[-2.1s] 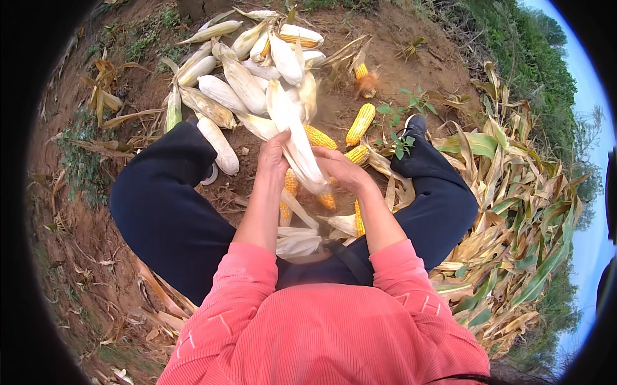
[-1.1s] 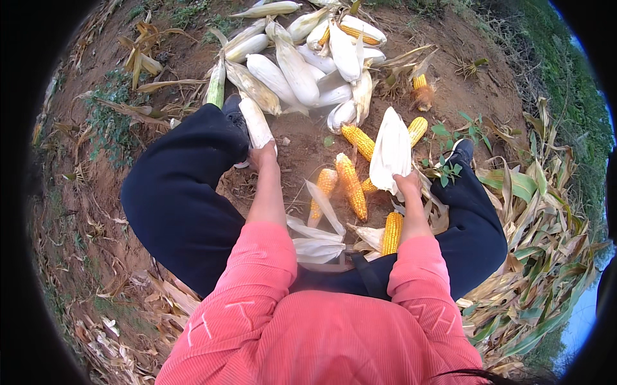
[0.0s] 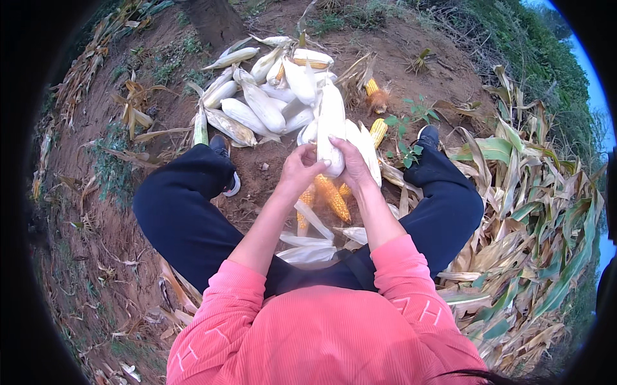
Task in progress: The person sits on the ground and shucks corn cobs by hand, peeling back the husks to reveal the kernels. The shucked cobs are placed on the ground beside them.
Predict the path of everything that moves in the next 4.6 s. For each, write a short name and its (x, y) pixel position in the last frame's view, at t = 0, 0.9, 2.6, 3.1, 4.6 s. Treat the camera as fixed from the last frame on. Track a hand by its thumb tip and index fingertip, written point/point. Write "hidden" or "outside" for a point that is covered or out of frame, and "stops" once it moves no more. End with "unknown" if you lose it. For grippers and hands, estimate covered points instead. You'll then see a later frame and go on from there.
corn cob with pale husk: (331, 130) (330, 170) (341, 178) (330, 177) (312, 163)
left hand: (325, 163)/(316, 150) (344, 172)/(331, 151) (341, 173)/(340, 162) (327, 158)/(326, 149) (285, 126)/(287, 122)
right hand: (333, 139)/(322, 136) (349, 149)/(349, 151) (361, 143)/(353, 140) (364, 149)/(350, 143) (323, 184)/(311, 169)

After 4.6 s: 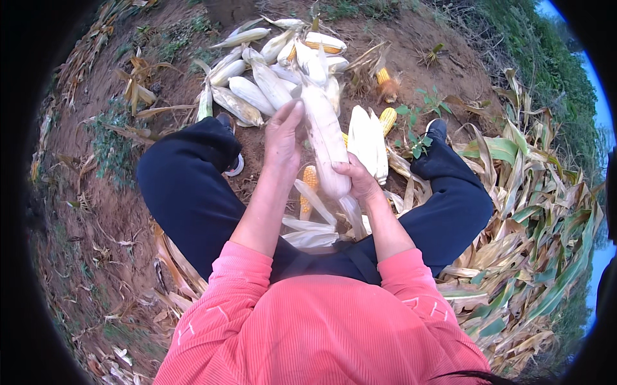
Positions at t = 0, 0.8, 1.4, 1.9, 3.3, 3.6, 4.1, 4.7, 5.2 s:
corn cob with pale husk: (326, 142) (328, 145) (341, 138) (404, 137) (356, 138) (354, 137) (335, 147) (271, 131) (310, 140)
left hand: (299, 104)/(301, 101) (293, 102)/(293, 102) (317, 113)/(317, 111) (320, 161)/(320, 158) (357, 179)/(347, 144) (354, 176)/(341, 141) (343, 149)/(341, 131) (228, 105)/(243, 98) (284, 100)/(301, 100)
right hand: (335, 166)/(321, 150) (350, 149)/(328, 136) (357, 139)/(337, 135) (422, 133)/(407, 121) (375, 124)/(378, 122) (368, 122)/(374, 118) (357, 131)/(361, 127) (345, 199)/(346, 194) (338, 149)/(356, 125)

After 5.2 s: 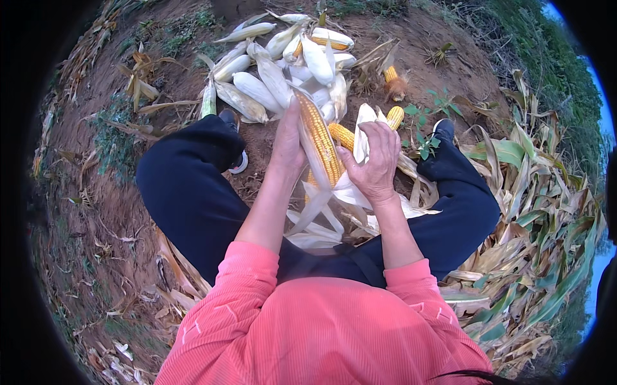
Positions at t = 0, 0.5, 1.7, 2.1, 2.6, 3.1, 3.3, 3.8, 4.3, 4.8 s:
corn cob with pale husk: (317, 140) (327, 139) (323, 156) (326, 157) (366, 142) (404, 135) (379, 135) (317, 149) (354, 170) (347, 176)
left hand: (291, 98)/(308, 98) (307, 106)/(322, 106) (294, 104)/(307, 111) (303, 113)/(310, 112) (270, 116)/(272, 121) (242, 107)/(244, 108) (303, 108)/(307, 130) (327, 125)/(320, 124) (354, 188)/(347, 149) (342, 196)/(343, 161)
right hand: (346, 149)/(365, 126) (318, 164)/(324, 143) (329, 186)/(325, 160) (331, 183)/(322, 155) (386, 133)/(375, 122) (435, 137)/(429, 115) (368, 153)/(394, 117) (340, 168)/(328, 146) (423, 119)/(450, 115) (449, 126)/(442, 117)

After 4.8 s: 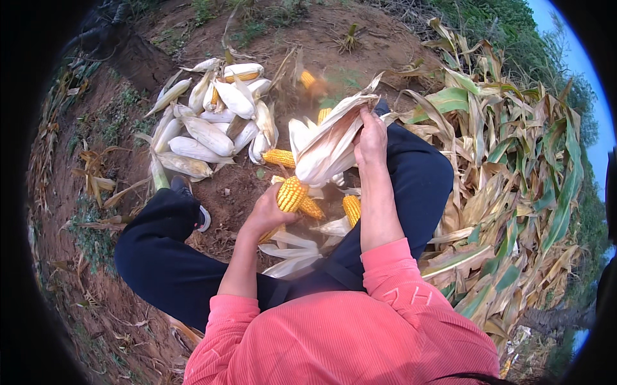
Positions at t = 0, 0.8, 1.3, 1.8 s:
corn cob with pale husk: (289, 197) (287, 195) (277, 193) (289, 207)
left hand: (294, 216)/(284, 184) (292, 214)/(282, 181) (290, 201)/(283, 173) (301, 215)/(303, 191)
right hand: (363, 107)/(355, 101) (359, 109)/(363, 96) (309, 140)/(320, 151) (295, 134)/(286, 139)

